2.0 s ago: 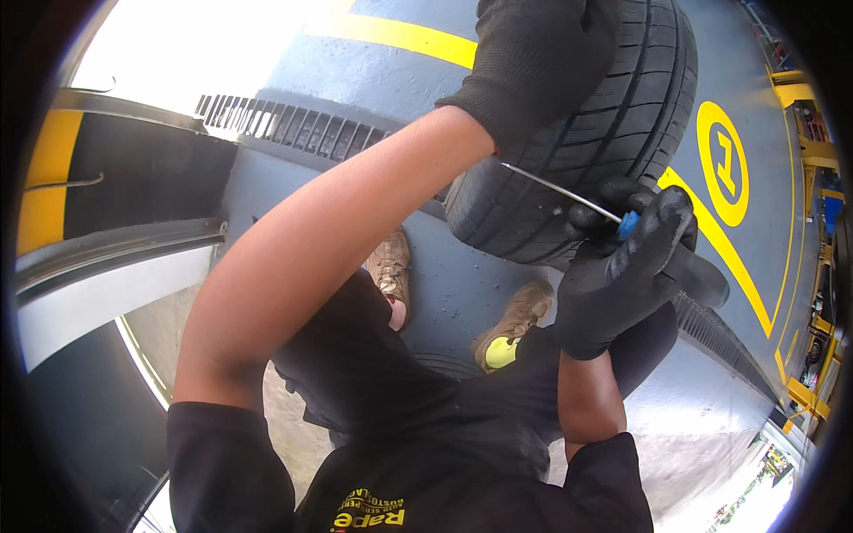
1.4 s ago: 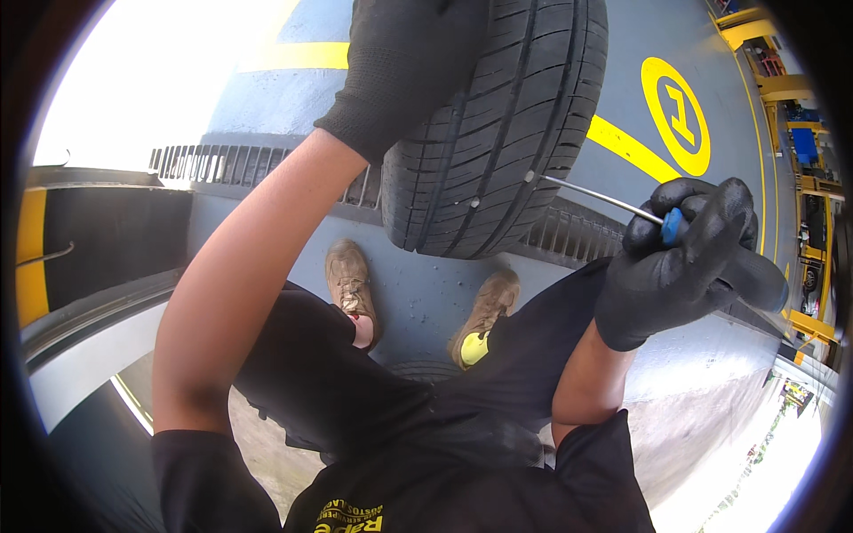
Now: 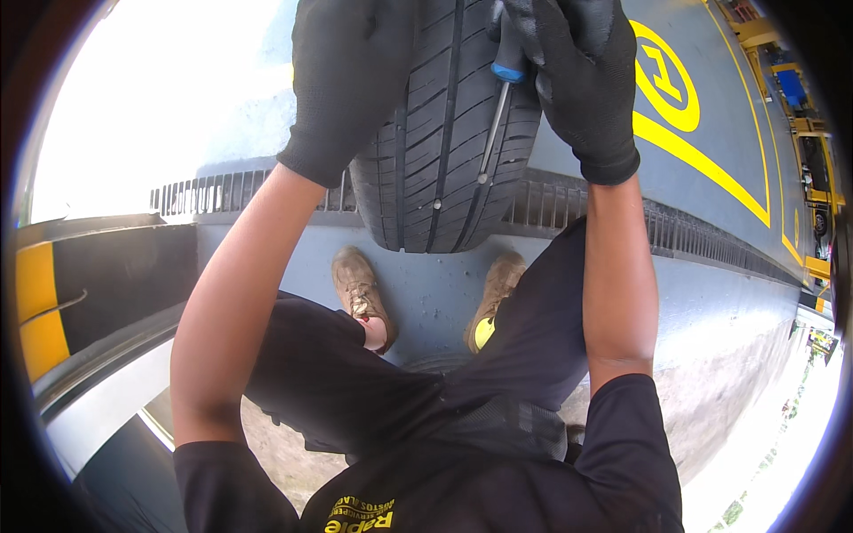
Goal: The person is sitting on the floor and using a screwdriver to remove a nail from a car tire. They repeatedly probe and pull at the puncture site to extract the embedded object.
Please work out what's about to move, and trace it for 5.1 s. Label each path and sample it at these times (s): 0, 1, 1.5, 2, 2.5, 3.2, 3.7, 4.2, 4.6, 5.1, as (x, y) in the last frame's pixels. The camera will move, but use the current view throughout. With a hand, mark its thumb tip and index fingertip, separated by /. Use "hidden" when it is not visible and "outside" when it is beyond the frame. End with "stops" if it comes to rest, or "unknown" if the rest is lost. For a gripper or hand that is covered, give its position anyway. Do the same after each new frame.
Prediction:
blue and black screwdriver: (508, 69) (625, 82) (638, 134) (629, 175) (589, 129) (647, 155) (639, 149) (640, 150) (636, 132) (600, 138)
black car tire: (446, 113) (437, 91) (434, 74) (433, 72) (423, 76) (433, 76) (438, 74) (438, 74) (433, 72) (426, 75)
left hand: outside outside (377, 19)/outside (378, 33)/outside (372, 9)/outside (379, 8)/outside (384, 15)/outside (379, 2)/outside (373, 23)/outside (371, 23)/outside
right hand: outside (697, 64)/(711, 50) (732, 125)/(760, 122) (722, 176)/(742, 190) (631, 87)/(631, 104) (730, 148)/(742, 170) (723, 133)/(734, 149) (728, 142)/(740, 157) (699, 111)/(715, 125) (614, 158)/(613, 129)

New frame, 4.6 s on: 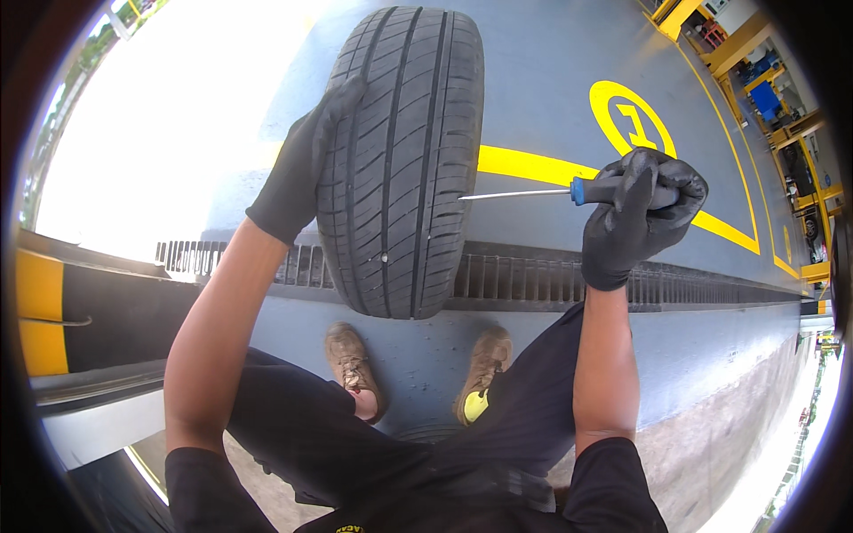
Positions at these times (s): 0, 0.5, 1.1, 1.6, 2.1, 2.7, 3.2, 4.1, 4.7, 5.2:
blue and black screwdriver: (581, 191) (557, 204) (549, 208) (537, 223) (569, 206) (557, 201) (479, 254) (508, 232) (564, 224) (531, 135)
left hand: (349, 118)/(367, 84) (350, 115)/(365, 77) (339, 83)/(364, 75) (344, 84)/(365, 79) (355, 90)/(372, 74) (352, 83)/(370, 71) (361, 83)/(373, 83) (359, 79)/(381, 76) (356, 74)/(377, 87) (365, 71)/(385, 82)
right hand: (638, 154)/(657, 162) (572, 220)/(569, 193) (560, 223)/(546, 197) (562, 208)/(536, 226) (576, 206)/(572, 202) (559, 206)/(562, 195) (479, 242)/(489, 253) (515, 231)/(514, 226) (576, 232)/(577, 194) (551, 59)/(589, 30)

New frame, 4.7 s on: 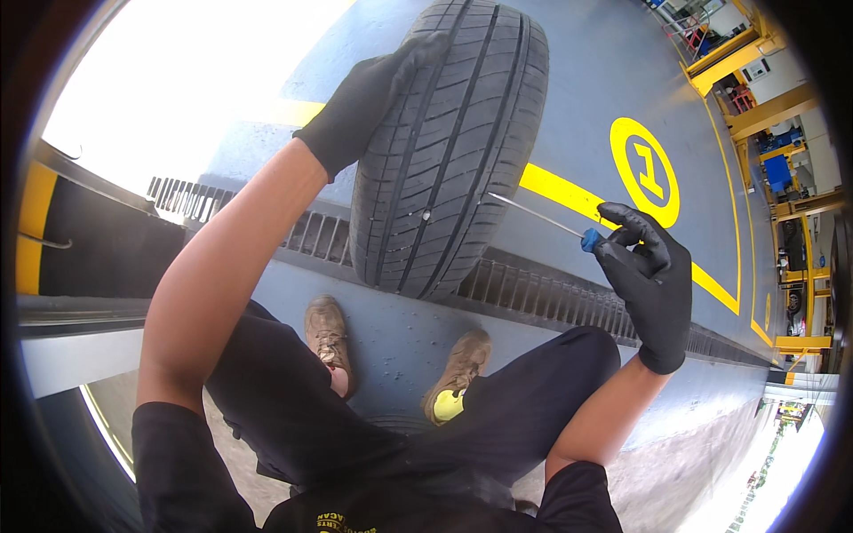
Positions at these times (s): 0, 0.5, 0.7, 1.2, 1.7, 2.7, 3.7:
blue and black screwdriver: (592, 241) (597, 153) (574, 138) (557, 138) (450, 178) (549, 159) (448, 156)
black car tire: (448, 147) (458, 145) (455, 145) (456, 147) (421, 156) (442, 152) (462, 142)
left hand: (432, 45)/(438, 65) (439, 45)/(445, 62) (426, 45)/(439, 63) (435, 48)/(454, 54) (411, 47)/(435, 51) (445, 26)/(452, 51) (460, 36)/(436, 72)
right hand: (602, 252)/(608, 217) (635, 93)/(672, 80) (618, 65)/(646, 50) (595, 42)/(610, 22) (467, 103)/(480, 89) (583, 64)/(607, 56) (448, 135)/(458, 119)

